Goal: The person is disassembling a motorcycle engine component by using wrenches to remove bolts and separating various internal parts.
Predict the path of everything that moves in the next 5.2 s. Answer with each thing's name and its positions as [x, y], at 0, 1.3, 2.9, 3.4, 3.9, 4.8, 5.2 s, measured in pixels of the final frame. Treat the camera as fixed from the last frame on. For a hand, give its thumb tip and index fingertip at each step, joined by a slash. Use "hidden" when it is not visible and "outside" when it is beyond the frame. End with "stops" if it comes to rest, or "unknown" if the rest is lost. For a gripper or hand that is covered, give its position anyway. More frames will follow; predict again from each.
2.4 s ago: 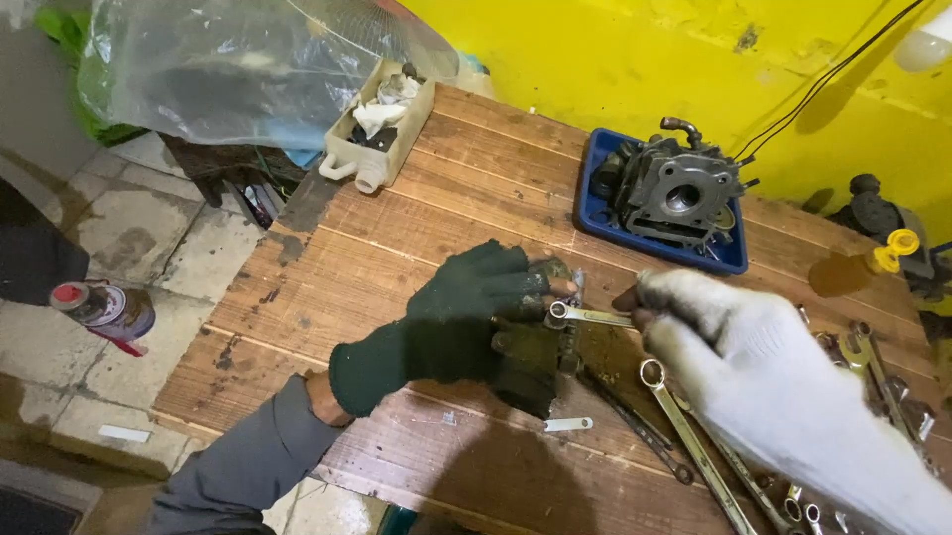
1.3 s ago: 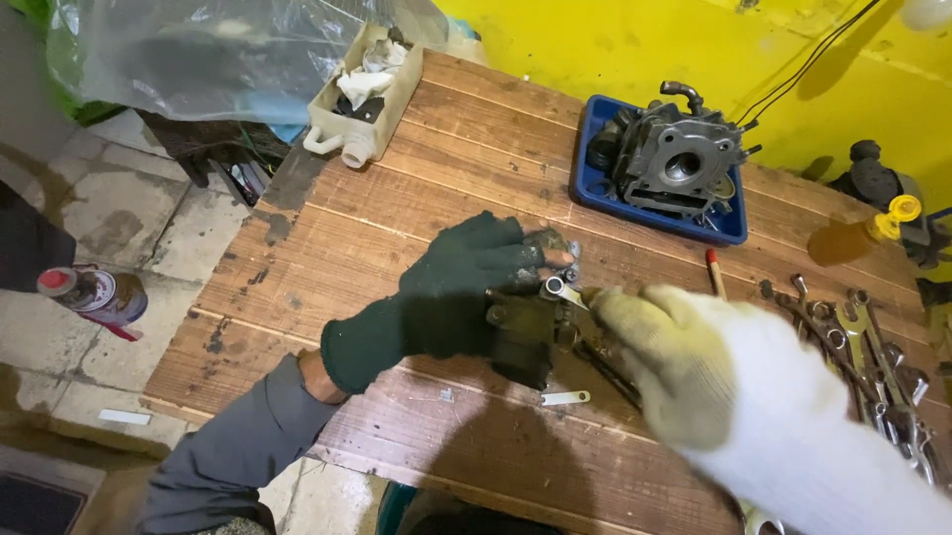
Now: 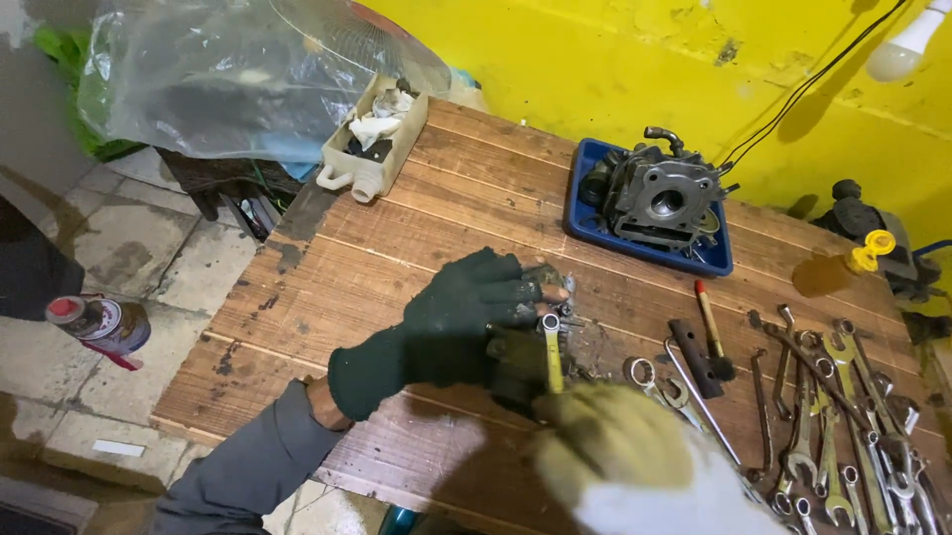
small silver combination wrench: [553, 361] [642, 308] [557, 285] hidden hidden hidden hidden
left hand: [537, 367]/[559, 319] [549, 378]/[561, 320] [552, 354]/[565, 318] [526, 335]/[538, 329] [536, 348]/[548, 312] [550, 334]/[565, 293] [546, 315]/[538, 312]
right hand: [552, 438]/[546, 417] [662, 274]/[659, 254] [556, 235]/[550, 203] [572, 298]/[520, 267] [547, 326]/[546, 284] [552, 321]/[540, 293] [564, 313]/[542, 286]

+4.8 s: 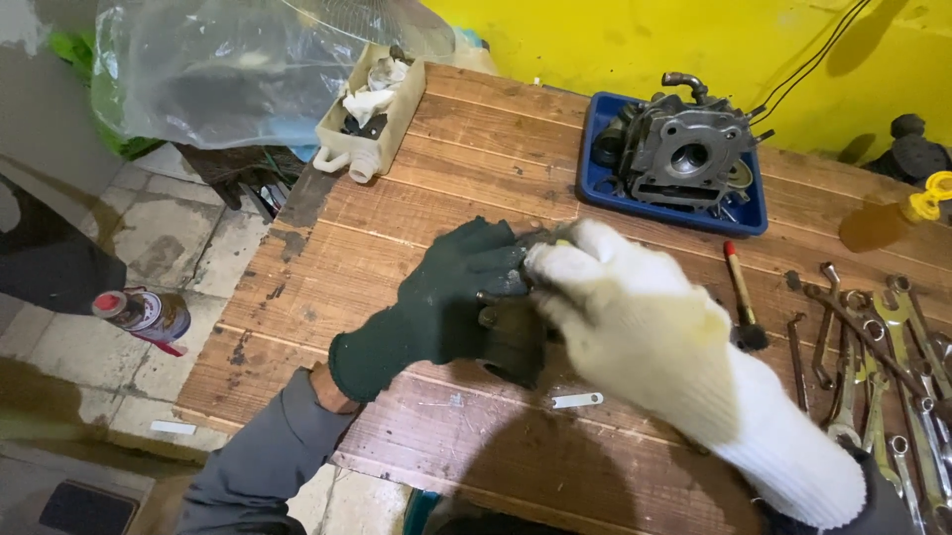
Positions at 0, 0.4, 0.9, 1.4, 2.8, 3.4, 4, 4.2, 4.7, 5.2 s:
left hand: [546, 314]/[560, 270] [538, 295]/[532, 291] [539, 302]/[548, 289] [542, 308]/[555, 278] [543, 316]/[556, 281] [542, 304]/[554, 271] [542, 301]/[547, 278] [534, 311]/[550, 254] [535, 310]/[547, 270] [538, 303]/[547, 276]
right hand: [547, 300]/[535, 270] [558, 291]/[535, 262] [548, 282]/[523, 254] [541, 291]/[531, 254] [526, 300]/[532, 251] [542, 289]/[537, 263] [552, 293]/[532, 259] [530, 281]/[537, 251] [535, 279]/[528, 255] [557, 282]/[531, 264]

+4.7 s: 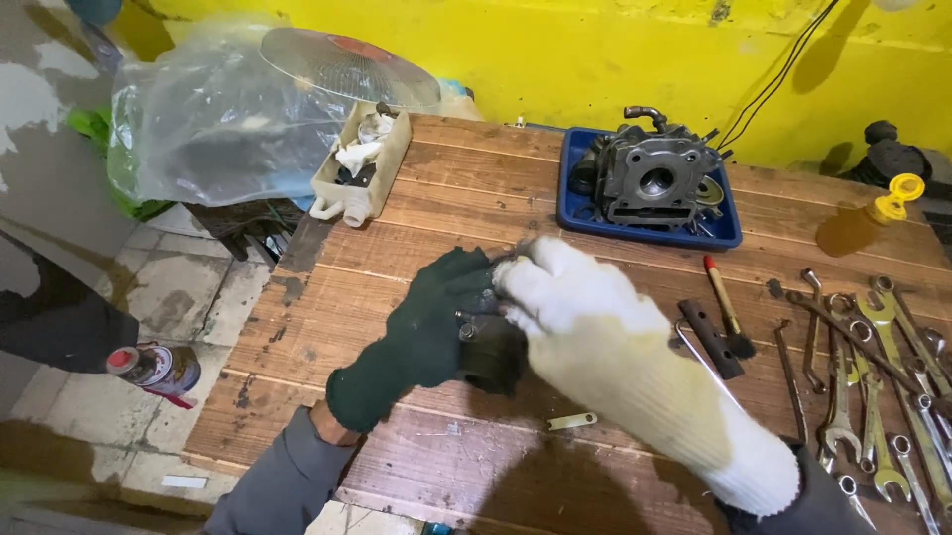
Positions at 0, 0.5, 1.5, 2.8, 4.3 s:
left hand: [512, 333]/[521, 295] [513, 327]/[521, 301] [506, 320]/[516, 284] [508, 337]/[520, 283] [514, 333]/[521, 318]
right hand: [506, 304]/[502, 283] [526, 305]/[504, 291] [508, 308]/[498, 289] [495, 321]/[513, 280] [512, 314]/[505, 288]

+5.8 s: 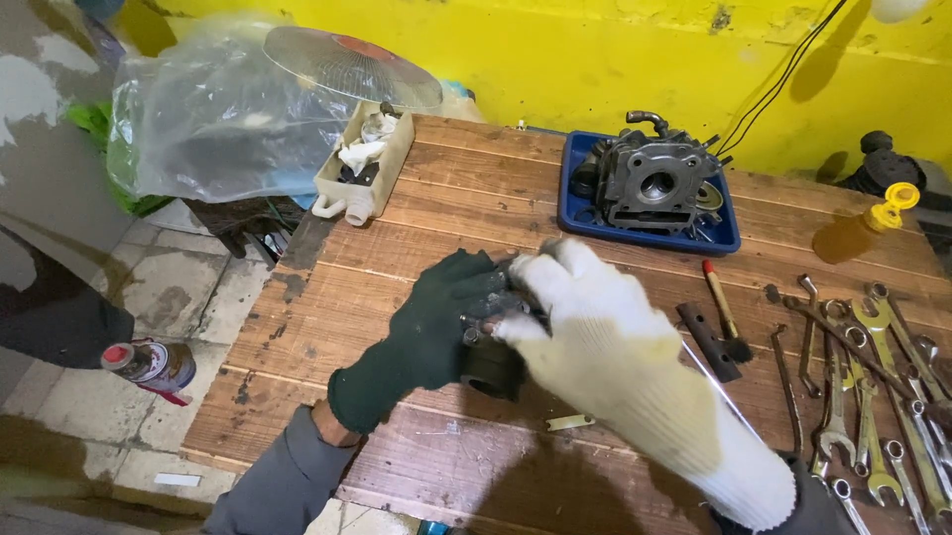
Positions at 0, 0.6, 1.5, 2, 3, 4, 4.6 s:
left hand: [520, 345]/[531, 294] [519, 343]/[533, 305] [519, 326]/[526, 308] [519, 342]/[532, 291] [516, 336]/[526, 289] [511, 349]/[524, 290] [511, 349]/[521, 306]
right hand: [497, 318]/[513, 275] [504, 320]/[515, 275] [522, 316]/[506, 287] [502, 315]/[516, 275] [502, 313]/[513, 278] [513, 307]/[495, 284] [516, 303]/[485, 280]

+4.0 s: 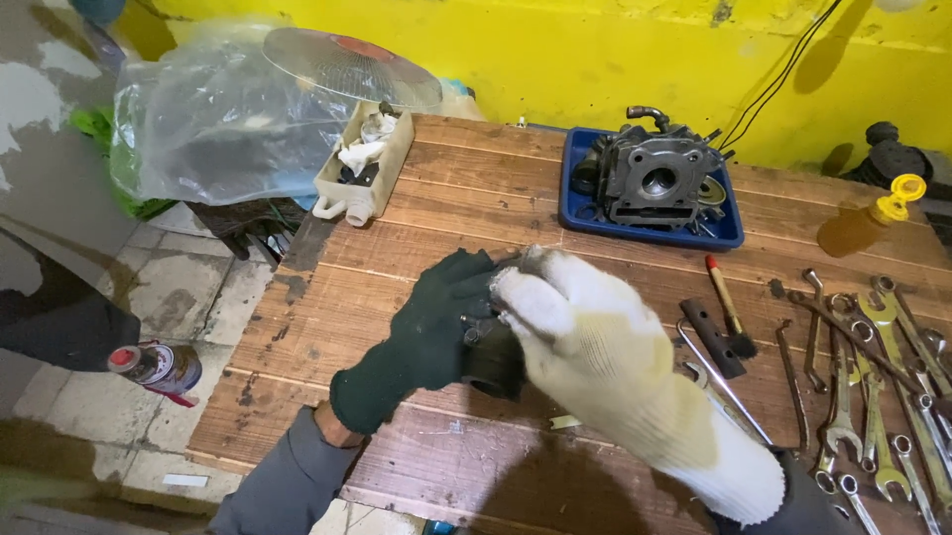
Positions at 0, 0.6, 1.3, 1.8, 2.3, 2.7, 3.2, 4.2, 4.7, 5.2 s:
metal cylinder head with black rubber intake: [492, 343] [487, 351] [518, 329] [527, 337] [516, 317] [511, 291] [509, 295] [525, 293] [512, 308] [512, 310]
small silver combination wrench: hidden hidden hidden hidden hidden hidden hidden [660, 411] [565, 431] [574, 405]
left hand: [515, 348]/[527, 290] [516, 348]/[525, 305] [492, 336]/[536, 300] [519, 355]/[543, 313] [521, 354]/[539, 286] [537, 304]/[517, 255] [504, 339]/[485, 219] [535, 328]/[488, 231] [484, 294]/[496, 250] [488, 299]/[486, 256]
right hand: [517, 307]/[498, 284] [520, 303]/[488, 280] [737, 207]/[743, 199] [736, 210]/[747, 207] [687, 218]/[707, 194] [619, 298]/[585, 263] [640, 374]/[608, 347] [717, 412]/[716, 401] [605, 486]/[582, 433] [592, 439]/[568, 418]

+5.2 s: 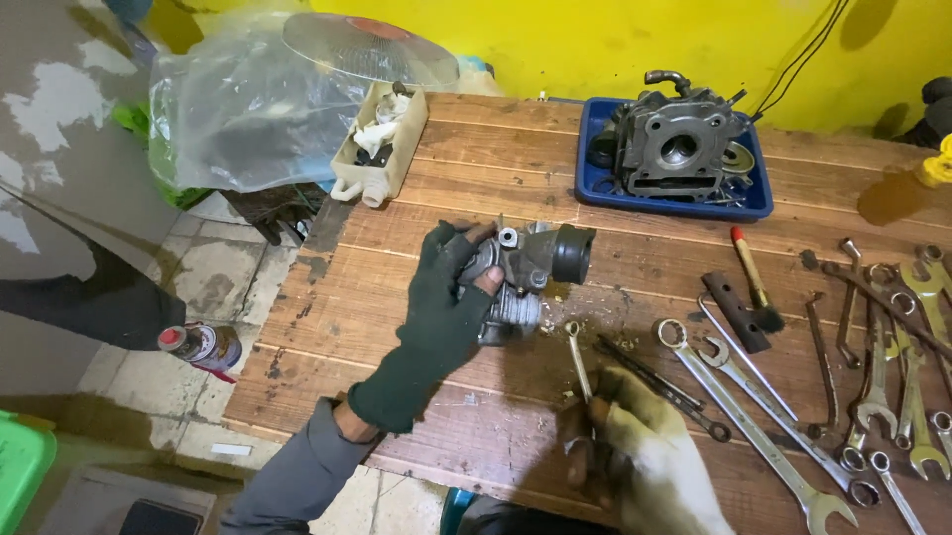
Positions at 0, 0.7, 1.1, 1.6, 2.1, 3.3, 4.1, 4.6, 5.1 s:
metal cylinder head with black rubber intake: [518, 278] [526, 271] [547, 259] [528, 284] [515, 295] stops
small silver combination wrench: [582, 372] [562, 315] [611, 309] [572, 301] [555, 302] [560, 298] [566, 305] [564, 305] [592, 287]
left hand: [493, 267]/[492, 225] [547, 302]/[554, 192] [551, 290]/[519, 223] [580, 311]/[586, 180] [568, 298]/[595, 214] [561, 302]/[592, 217] [568, 250]/[599, 203] stops
right hand: [598, 404]/[577, 386] [582, 358]/[566, 299] [623, 354]/[608, 309] [591, 341]/[566, 315] [551, 342]/[546, 302] [562, 344]/[544, 312] [569, 328]/[557, 291] [561, 328]/[530, 321] [613, 303]/[576, 314]

